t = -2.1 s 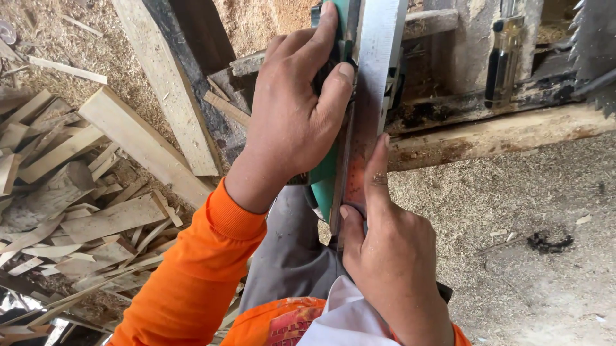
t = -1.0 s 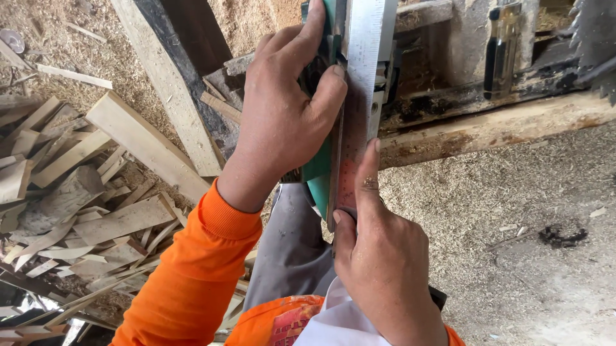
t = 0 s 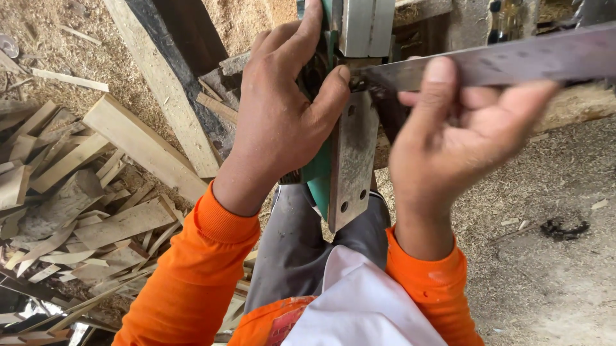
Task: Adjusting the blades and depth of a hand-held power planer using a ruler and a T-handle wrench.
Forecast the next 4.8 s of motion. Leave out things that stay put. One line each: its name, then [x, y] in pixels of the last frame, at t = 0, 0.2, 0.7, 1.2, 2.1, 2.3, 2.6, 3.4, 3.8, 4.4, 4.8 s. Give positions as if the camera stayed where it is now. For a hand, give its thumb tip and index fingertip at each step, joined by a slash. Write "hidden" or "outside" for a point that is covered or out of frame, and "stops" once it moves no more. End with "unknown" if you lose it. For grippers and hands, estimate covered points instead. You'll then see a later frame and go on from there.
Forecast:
steel try square ruler: [496, 65] [497, 67] [507, 65] [352, 98] [351, 99] [353, 98] [355, 98] [388, 95] [386, 97] [387, 99] [526, 77]
green power planer: [346, 111] [347, 109] [344, 108] [323, 119] [320, 120] [323, 119] [328, 115] [341, 107] [338, 109] [342, 109] [345, 106]
left hand: [335, 75]/[309, 2] [334, 76]/[308, 1] [329, 76]/[305, 4] [319, 72]/[299, 5] [322, 82]/[301, 8] [321, 84]/[299, 10] [323, 81]/[301, 8] [331, 67]/[302, 7] [327, 74]/[300, 7] [330, 74]/[304, 4] [332, 72]/[313, 3]
right hand: [446, 89]/[569, 69] [447, 76]/[553, 54] [413, 87]/[519, 33] [337, 200]/[373, 118] [333, 210]/[372, 130] [334, 209]/[374, 132] [335, 209]/[376, 129] [367, 197]/[405, 128] [363, 198]/[401, 130] [365, 198]/[409, 130] [471, 78]/[531, 65]

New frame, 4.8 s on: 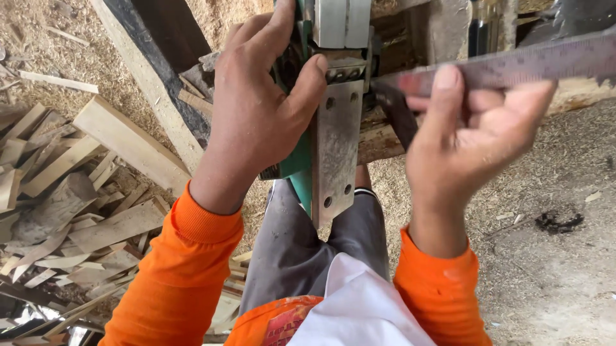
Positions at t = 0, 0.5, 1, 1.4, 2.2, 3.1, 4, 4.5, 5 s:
steel try square ruler: [510, 68] [496, 52] [496, 46] [389, 69] [368, 95] [504, 56] [490, 51] [496, 46] [370, 85]
green power planer: [328, 101] [329, 101] [330, 101] [324, 102] [311, 105] [329, 104] [323, 105] [325, 102] [316, 106]
left hand: [314, 65]/outside [316, 65]/outside [316, 66]/outside [313, 67]/outside [306, 60]/[276, 3] [317, 65]/[291, 8] [315, 64]/outside [308, 68]/outside [308, 65]/[274, 3]
right hand: [455, 70]/[515, 55] [439, 49]/[500, 35] [438, 58]/[497, 40] [372, 162]/[414, 80] [351, 192]/[386, 123] [449, 65]/[511, 43] [434, 63]/[529, 35] [444, 95]/[555, 44] [359, 184]/[391, 104]

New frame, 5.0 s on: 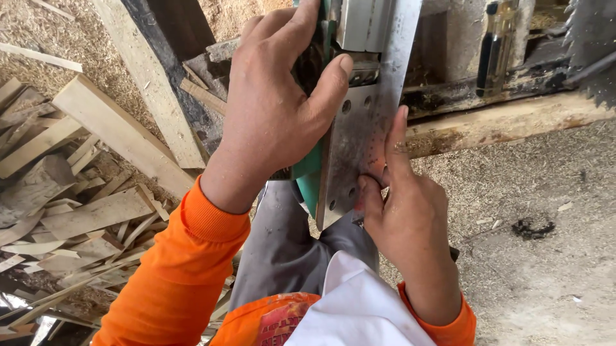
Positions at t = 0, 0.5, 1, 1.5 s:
steel try square ruler: [390, 86] [387, 94] [386, 95] [387, 99]
right hand: [368, 184]/[410, 108] [362, 191]/[406, 120] [362, 193]/[406, 125] [359, 198]/[404, 130]

